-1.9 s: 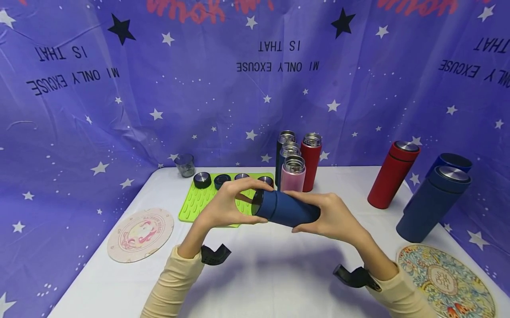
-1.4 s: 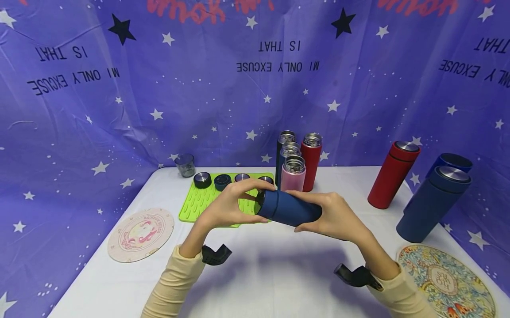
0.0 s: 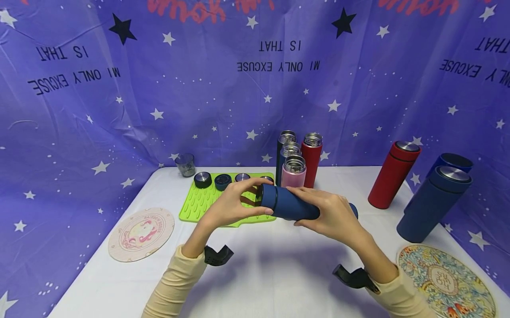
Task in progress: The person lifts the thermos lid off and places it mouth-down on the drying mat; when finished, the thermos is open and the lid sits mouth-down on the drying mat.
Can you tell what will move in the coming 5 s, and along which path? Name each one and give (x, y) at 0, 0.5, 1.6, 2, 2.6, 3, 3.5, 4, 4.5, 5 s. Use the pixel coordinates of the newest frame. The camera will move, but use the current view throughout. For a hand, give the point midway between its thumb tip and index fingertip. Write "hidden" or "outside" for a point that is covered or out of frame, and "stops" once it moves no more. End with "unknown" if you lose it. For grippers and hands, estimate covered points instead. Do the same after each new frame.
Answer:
navy blue thermos body: (312, 208) (308, 212) (312, 208) (310, 214) (312, 207) (312, 203) (310, 200) (320, 192) (325, 183) (324, 179)
navy lid with dark top: (266, 196) (266, 202) (266, 196) (267, 201) (265, 195) (259, 188) (248, 189) (229, 194) (208, 195) (198, 194)
left hand: (270, 199) (270, 205) (269, 198) (268, 204) (266, 196) (260, 190) (250, 191) (230, 195) (209, 194) (199, 193)
right hand: (291, 209) (290, 211) (290, 209) (292, 211) (291, 207) (296, 203) (303, 197) (320, 182) (329, 171) (329, 169)

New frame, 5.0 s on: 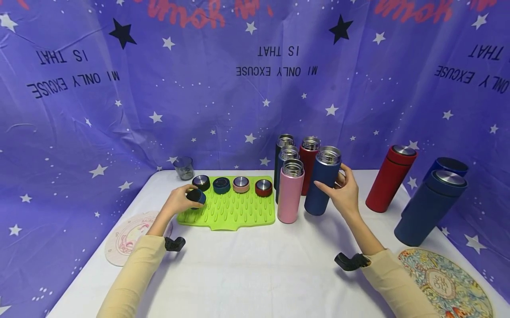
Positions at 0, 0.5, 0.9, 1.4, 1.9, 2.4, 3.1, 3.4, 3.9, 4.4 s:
red thermos body: (387, 183) (387, 183) (387, 183) (387, 183) (387, 183) (387, 183) (387, 182) (387, 182) (381, 182) (373, 185)
red lid with steel top: (402, 155) (402, 155) (402, 155) (402, 155) (402, 155) (402, 155) (402, 154) (402, 155) (395, 152) (386, 150)
left hand: (197, 197) (197, 198) (193, 195) (209, 206) (213, 221) (213, 222) (213, 222) (213, 223) (214, 221) (223, 210)
right hand: (327, 172) (320, 173) (315, 174) (314, 177) (345, 180) (387, 175) (397, 171) (395, 170) (390, 169) (382, 172)

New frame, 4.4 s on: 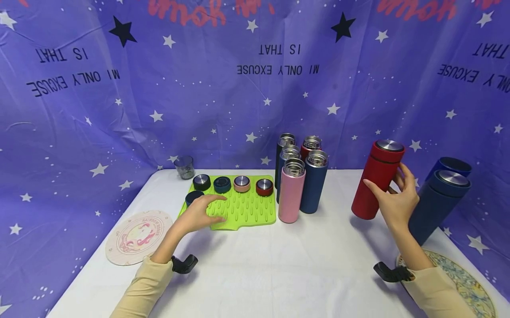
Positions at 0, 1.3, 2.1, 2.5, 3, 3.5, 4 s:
red thermos body: (375, 185) (301, 206) (297, 212) (298, 218) (304, 215) (309, 213) (305, 218)
red lid with steel top: (388, 150) (278, 193) (260, 205) (262, 210) (259, 203) (259, 202) (263, 205)
left hand: (224, 209) (266, 196) (264, 208) (265, 214) (262, 206) (264, 202) (266, 208)
right hand: (384, 171) (297, 207) (283, 213) (283, 218) (282, 215) (283, 213) (286, 218)

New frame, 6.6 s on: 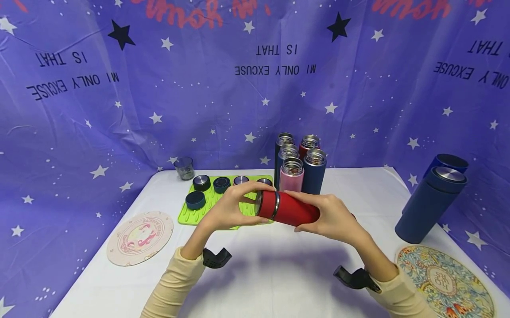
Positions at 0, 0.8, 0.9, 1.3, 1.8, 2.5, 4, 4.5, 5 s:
red thermos body: (308, 213) (308, 210) (311, 208) (302, 200) (314, 207) (321, 205) (315, 199) stops
red lid with steel top: (266, 204) (267, 200) (264, 197) (253, 187) (232, 189) (219, 198) stops
left hand: (269, 207) (266, 201) (265, 200) (254, 187) (234, 189) (223, 197) (211, 203) (210, 217) (208, 220)
right hand: (290, 214) (292, 210) (293, 210) (298, 202) (308, 199) (322, 192) (319, 189) (340, 197) (409, 202)

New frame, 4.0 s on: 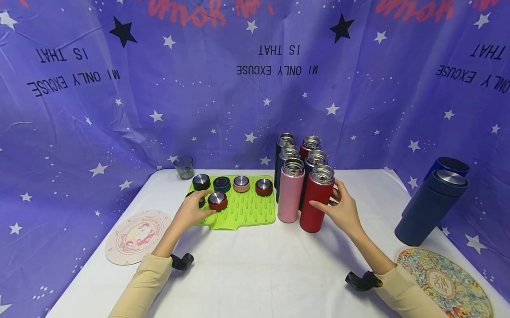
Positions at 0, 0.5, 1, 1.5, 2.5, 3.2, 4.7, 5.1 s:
large navy blue thermos body: (426, 213) (426, 213) (426, 213) (426, 213) (423, 211) (356, 224) (299, 239) (306, 233)
navy lid with steel top: (447, 182) (447, 182) (447, 182) (447, 182) (442, 183) (363, 192) (261, 220) (263, 217)
left hand: (211, 202) (210, 216) (208, 220) (208, 220) (218, 212) (256, 201) (266, 225) (266, 222)
right hand: (320, 190) (341, 199) (410, 204) (455, 200) (433, 202) (360, 214) (279, 231) (284, 226)

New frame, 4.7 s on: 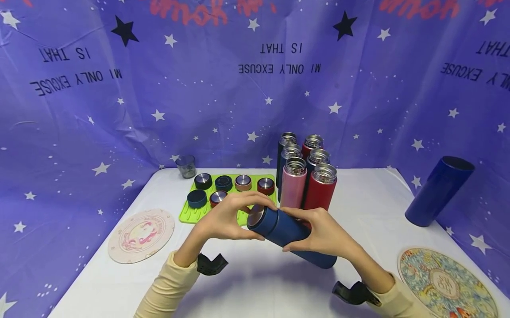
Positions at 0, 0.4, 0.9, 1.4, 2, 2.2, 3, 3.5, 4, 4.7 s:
large navy blue thermos body: (301, 238) (307, 232) (305, 223) (308, 229) (308, 223) (309, 224) (310, 226) (309, 221) (312, 220) (309, 223)
navy lid with steel top: (262, 219) (264, 216) (264, 206) (266, 217) (266, 211) (266, 211) (267, 212) (267, 208) (266, 206) (267, 210)
left hand: (267, 225) (267, 221) (268, 210) (269, 221) (270, 214) (269, 216) (270, 215) (270, 211) (269, 208) (269, 213)
right hand: (280, 230) (286, 225) (287, 223) (288, 225) (289, 222) stops

